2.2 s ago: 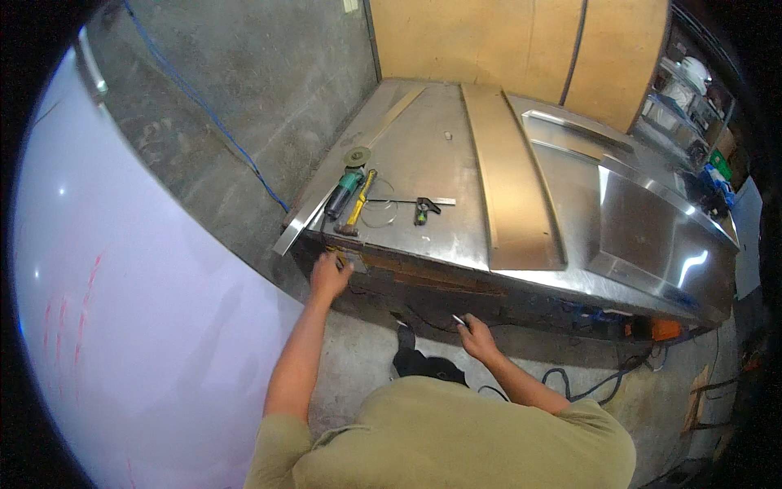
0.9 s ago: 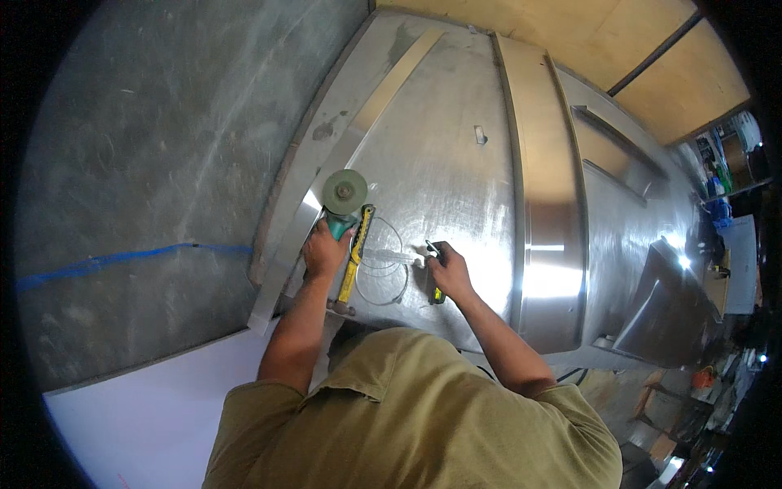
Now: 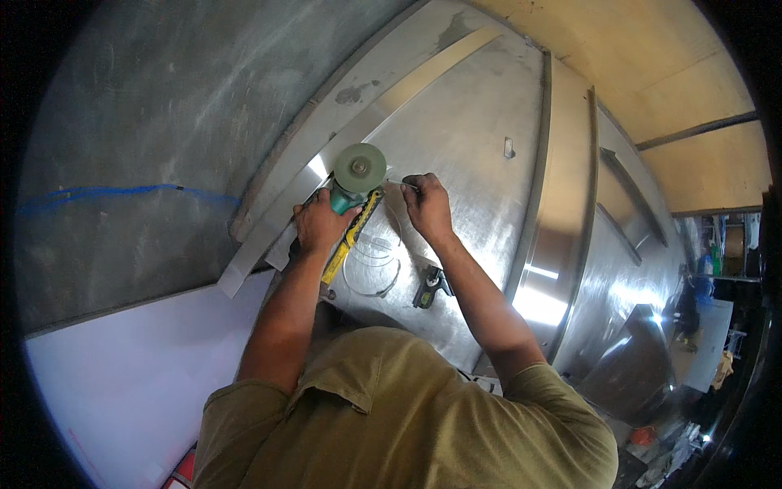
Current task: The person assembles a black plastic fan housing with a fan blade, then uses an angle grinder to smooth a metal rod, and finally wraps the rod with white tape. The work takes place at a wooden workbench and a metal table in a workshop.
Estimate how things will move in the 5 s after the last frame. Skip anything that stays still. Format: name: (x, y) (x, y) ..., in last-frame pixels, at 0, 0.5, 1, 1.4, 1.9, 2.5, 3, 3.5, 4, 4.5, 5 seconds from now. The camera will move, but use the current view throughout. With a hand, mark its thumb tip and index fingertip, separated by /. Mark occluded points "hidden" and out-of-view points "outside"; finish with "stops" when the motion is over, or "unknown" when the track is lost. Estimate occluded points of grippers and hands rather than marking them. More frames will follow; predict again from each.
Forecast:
right hand: (405, 187)/(407, 184) (401, 182)/(404, 178) stops

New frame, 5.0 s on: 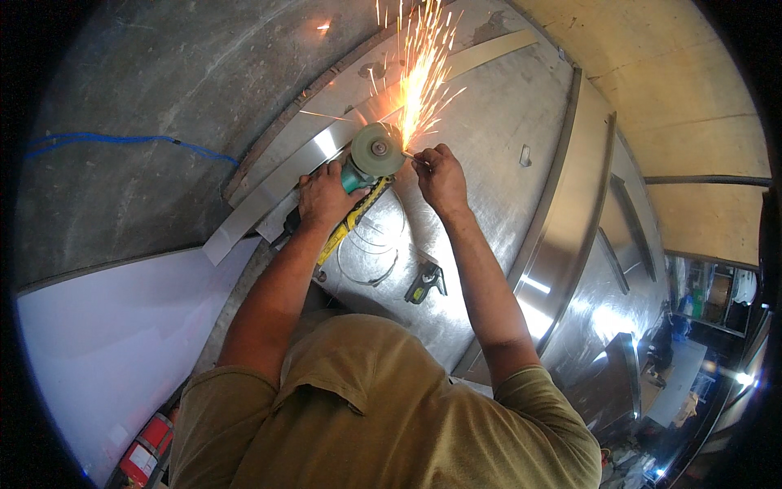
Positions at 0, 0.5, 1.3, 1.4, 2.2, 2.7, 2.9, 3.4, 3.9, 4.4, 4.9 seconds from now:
short metal rod: (415, 158) (415, 158) (438, 198) (443, 202) (432, 176) (416, 156) stops
right hand: (416, 164)/(417, 158) (417, 161)/(422, 164) (440, 208)/(429, 197) (446, 218)/(433, 201) (432, 188)/(432, 175) (424, 166)/(424, 159) (426, 163)/(425, 158) (423, 163)/(424, 158) (424, 160)/(425, 156) (422, 158)/(423, 156) (420, 156)/(423, 163)

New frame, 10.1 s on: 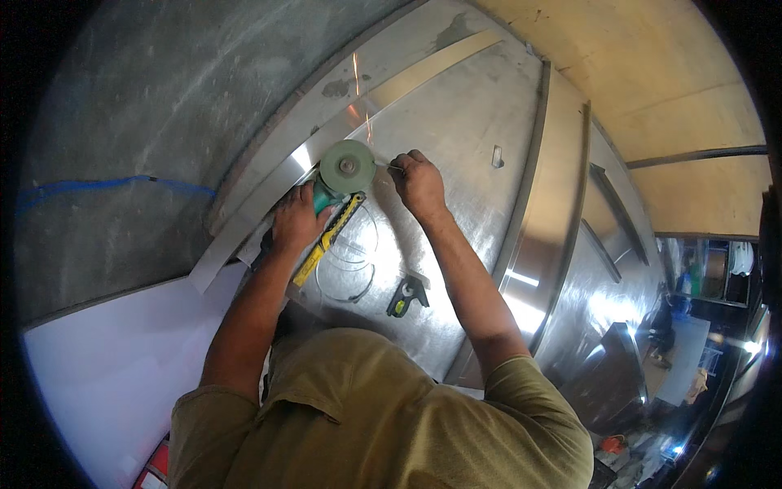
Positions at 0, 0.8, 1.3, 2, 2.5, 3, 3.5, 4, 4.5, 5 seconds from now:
short metal rod: (390, 167) (385, 160) (386, 160) (383, 160) (408, 195) (394, 177) (388, 175) stops
right hand: (393, 171)/(397, 168) (391, 167)/(392, 166) (390, 164)/(395, 168) (391, 159)/(389, 171) (410, 201)/(400, 193) (394, 180)/(396, 173) (395, 182)/(393, 175) (388, 176)/(391, 171) (389, 173)/(393, 172) (389, 173)/(393, 177)

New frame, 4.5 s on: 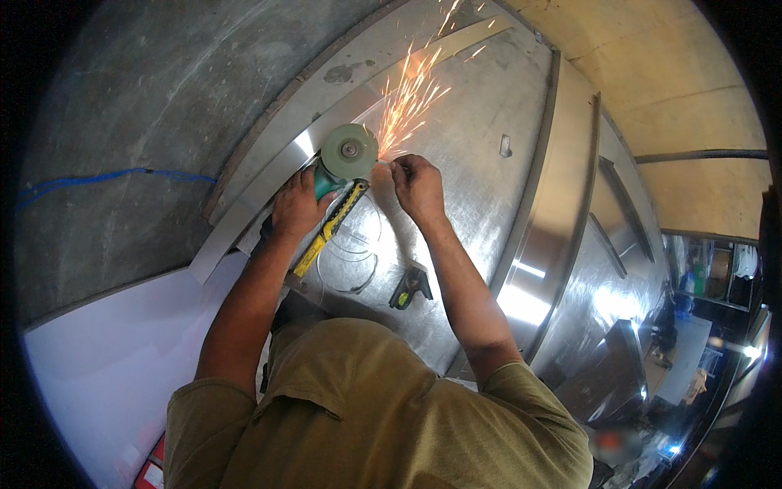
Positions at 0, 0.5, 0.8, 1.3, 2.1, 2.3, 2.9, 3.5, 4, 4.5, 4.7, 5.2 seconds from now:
short metal rod: (390, 163) (390, 163) (389, 162) (392, 163) (388, 160) (385, 158) (388, 162) (411, 191) (405, 176) (387, 160) stops
right hand: (394, 164)/(398, 163) (394, 164)/(398, 168) (394, 160)/(400, 169) (396, 157)/(401, 174) (391, 160)/(399, 165) (388, 158)/(398, 166) (395, 158)/(391, 172) (428, 189)/(412, 184) (413, 185)/(410, 175) (395, 167)/(394, 159) stops

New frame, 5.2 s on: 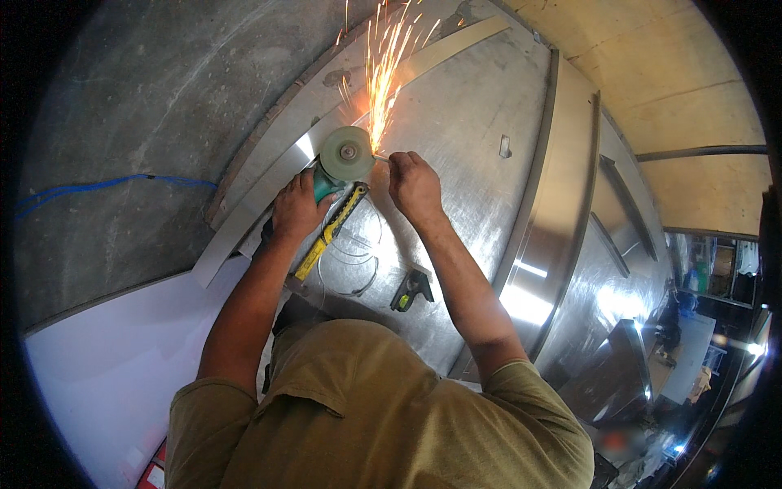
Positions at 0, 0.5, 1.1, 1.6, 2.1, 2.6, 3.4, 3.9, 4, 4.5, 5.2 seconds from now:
short metal rod: (386, 158) (385, 160) (395, 165) (439, 229) (441, 232) (383, 153) (383, 155) (387, 159) (387, 160) (383, 164) (421, 221)
right hand: (394, 165)/(393, 161) (391, 162)/(394, 162) (404, 170)/(395, 176) (455, 231)/(436, 220) (455, 234)/(434, 224) (389, 160)/(387, 155) (392, 166)/(384, 158) (395, 170)/(388, 164) (394, 171)/(388, 165) (390, 173)/(388, 170) (438, 215)/(418, 215)

